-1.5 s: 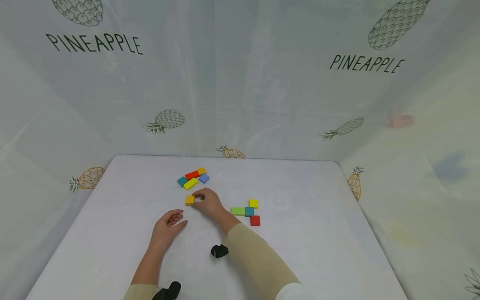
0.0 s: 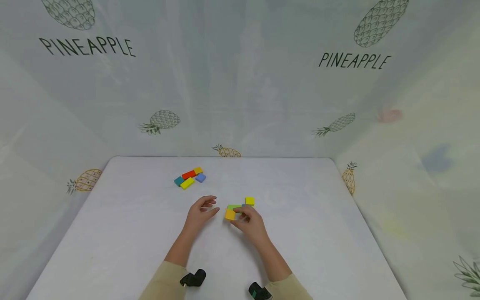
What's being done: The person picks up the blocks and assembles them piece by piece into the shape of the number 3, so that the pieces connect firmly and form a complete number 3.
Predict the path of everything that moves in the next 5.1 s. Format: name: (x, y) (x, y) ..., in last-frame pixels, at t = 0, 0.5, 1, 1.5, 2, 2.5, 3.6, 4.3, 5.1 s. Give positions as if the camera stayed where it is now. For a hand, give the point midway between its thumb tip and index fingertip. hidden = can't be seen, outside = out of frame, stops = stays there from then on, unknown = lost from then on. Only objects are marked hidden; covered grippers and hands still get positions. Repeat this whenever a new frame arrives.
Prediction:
orange square block: (230, 214) (241, 222) (249, 225) stops
left hand: (217, 205) (229, 206) (229, 209) (229, 210) (229, 210) (229, 209) (229, 209) (227, 207) (189, 190)
right hand: (232, 220) (243, 226) (251, 230) stops

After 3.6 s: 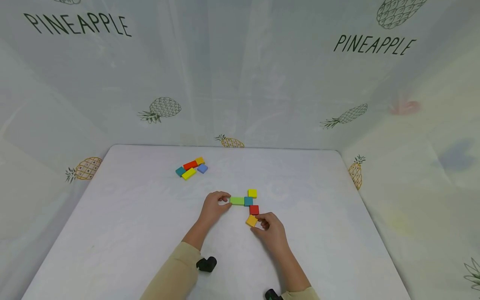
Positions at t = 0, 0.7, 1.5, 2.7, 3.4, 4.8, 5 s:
yellow rectangular block: (189, 173) (189, 173) (189, 173) (189, 174) (193, 177) (220, 204) (225, 207)
left hand: (232, 203) (230, 201) (191, 182) (185, 180) (188, 182) (217, 209) (221, 212)

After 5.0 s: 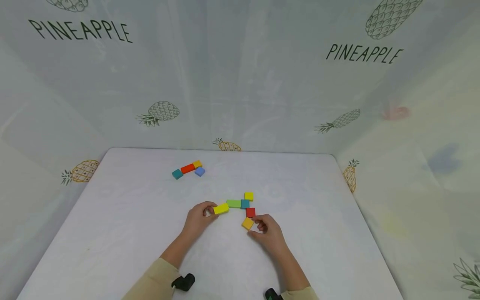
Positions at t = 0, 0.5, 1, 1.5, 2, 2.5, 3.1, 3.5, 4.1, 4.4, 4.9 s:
yellow rectangular block: (221, 208) (231, 217) (233, 224) (233, 226) stops
left hand: (217, 214) (227, 222) (230, 227) (230, 230) (231, 231) (231, 231) (231, 231) (231, 231) (228, 226) (210, 207) (193, 192)

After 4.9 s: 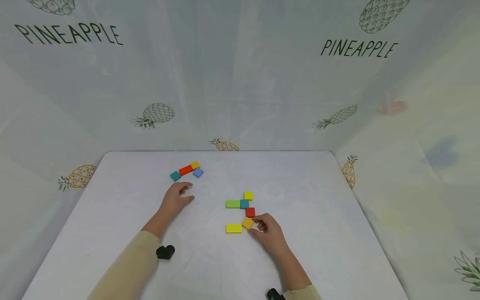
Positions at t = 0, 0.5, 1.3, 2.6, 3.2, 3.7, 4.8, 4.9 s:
teal square block: (175, 176) (175, 176) (175, 177) (189, 184) (204, 201) (213, 211) (218, 227) (217, 228)
left hand: (191, 193) (179, 183) (176, 179) (190, 186) (207, 203) (216, 215) (220, 233) (221, 234)

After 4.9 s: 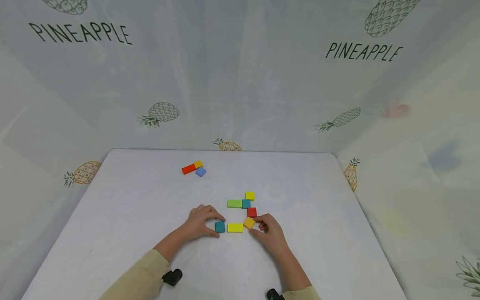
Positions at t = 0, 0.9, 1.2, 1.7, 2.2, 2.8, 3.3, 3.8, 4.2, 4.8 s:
left hand: (223, 232) (218, 232) (219, 232) (221, 233) (221, 233) (221, 233) (221, 232) (214, 214) (201, 193) (192, 183)
right hand: (252, 228) (252, 228) (252, 228) (252, 228) (252, 228) (252, 228) (252, 228) (252, 220) (232, 197) (210, 182)

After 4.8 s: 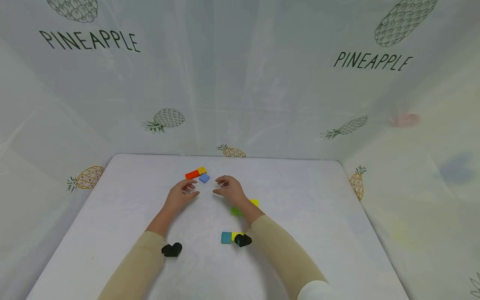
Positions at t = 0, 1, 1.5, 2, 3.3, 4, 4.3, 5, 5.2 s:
light blue square block: (204, 178) (204, 178) (204, 178) (208, 180) (242, 188) (253, 192) stops
left hand: (196, 189) (190, 190) (189, 192) (192, 193) (229, 199) (236, 209) stops
right hand: (214, 188) (202, 180) (202, 180) (208, 183) (242, 190) (253, 195) stops

